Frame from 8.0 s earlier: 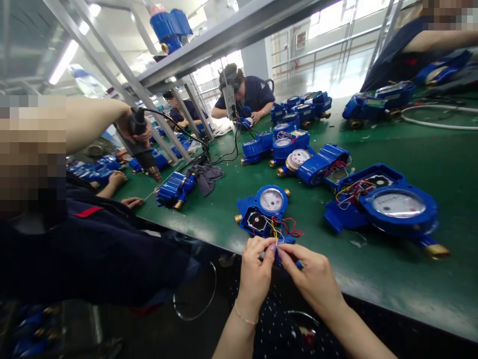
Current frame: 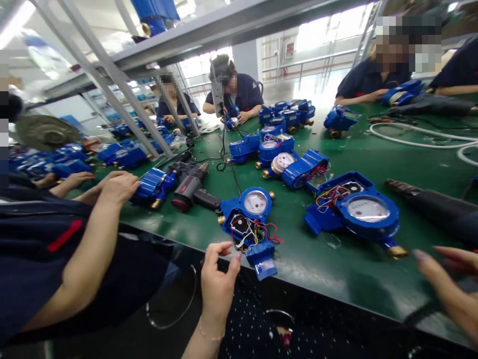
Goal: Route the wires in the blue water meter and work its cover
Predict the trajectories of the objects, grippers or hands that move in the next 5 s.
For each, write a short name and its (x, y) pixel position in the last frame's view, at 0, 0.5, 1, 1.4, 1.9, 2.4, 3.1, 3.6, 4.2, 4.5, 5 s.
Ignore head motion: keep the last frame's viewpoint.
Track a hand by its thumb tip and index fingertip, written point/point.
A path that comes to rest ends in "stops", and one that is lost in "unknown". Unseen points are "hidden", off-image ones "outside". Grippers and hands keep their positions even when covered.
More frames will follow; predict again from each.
blue meter cover: (262, 259) (260, 260) (259, 263) (256, 264) (253, 265) (252, 266) (255, 259) (250, 266) stops
left hand: (237, 256)/(234, 248) (247, 255)/(250, 253) (248, 251)/(247, 256) (248, 251)/(244, 241) (245, 249)/(250, 250) (246, 250)/(251, 252) (246, 238)/(250, 244) (242, 242)/(248, 250) (245, 241)/(247, 249) (242, 246)/(243, 252) (248, 241)/(251, 246)

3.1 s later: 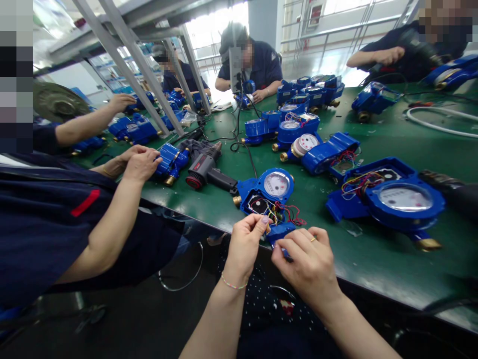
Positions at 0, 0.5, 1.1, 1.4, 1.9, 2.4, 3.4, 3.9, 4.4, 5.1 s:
left hand: (269, 217)/(272, 224) (264, 221)/(268, 229) (268, 220)/(268, 228) (262, 224)/(263, 231) (271, 220)/(272, 225) (241, 233)/(238, 247) (253, 216)/(253, 227) (265, 224)/(266, 218) (273, 224)/(274, 226) (271, 219)/(270, 236)
right hand: (279, 239)/(282, 252) (270, 221)/(267, 222) (272, 221)/(269, 223) (280, 216)/(276, 217) (276, 220)/(273, 223) (286, 213)/(283, 213) (290, 225)/(288, 229) (285, 217)/(284, 218) (278, 212)/(277, 210) (274, 230)/(273, 229)

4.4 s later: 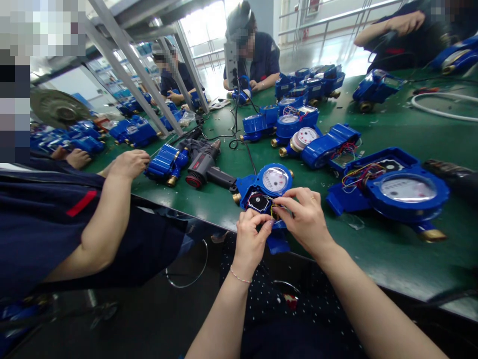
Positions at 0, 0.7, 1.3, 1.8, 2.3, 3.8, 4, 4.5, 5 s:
blue meter cover: (277, 240) (272, 235) (273, 234) (272, 232) (278, 239) (286, 254) stops
left hand: (272, 220)/(273, 222) (269, 216)/(269, 232) (264, 212)/(268, 227) (263, 211)/(267, 223) (267, 219)/(273, 225) (278, 222)/(278, 227) (279, 222)/(278, 225) (275, 226)/(277, 232) (270, 228)/(275, 225)
right hand: (276, 208)/(275, 206) (272, 226)/(272, 225) (272, 229)/(272, 229) (274, 234)/(273, 236) (272, 222)/(271, 222) (287, 216)/(285, 221) (283, 218)/(282, 224) stops

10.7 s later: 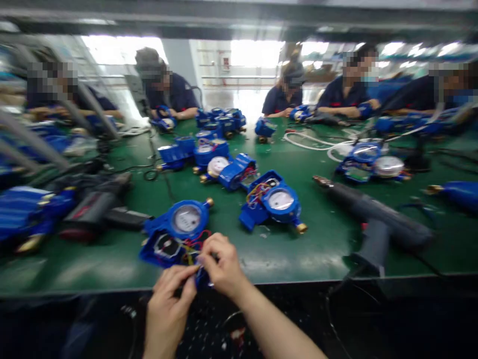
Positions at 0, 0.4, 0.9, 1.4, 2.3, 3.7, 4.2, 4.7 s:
blue meter cover: (203, 278) (204, 277) (203, 280) (204, 274) (204, 275) (203, 282) (203, 278) (198, 292)
left hand: (192, 281)/(197, 274) (192, 275)/(199, 267) (194, 273)/(197, 272) (194, 274)/(196, 262) (195, 274)/(198, 263) (186, 281)/(190, 276) (188, 277)/(194, 276) (188, 269)/(189, 283)
right hand: (197, 256)/(203, 265) (196, 252)/(201, 262) (194, 252)/(200, 262) (199, 250)/(203, 260) (198, 250)/(202, 260) (198, 265)/(196, 267) (195, 256)/(192, 262) (194, 264)/(195, 273)

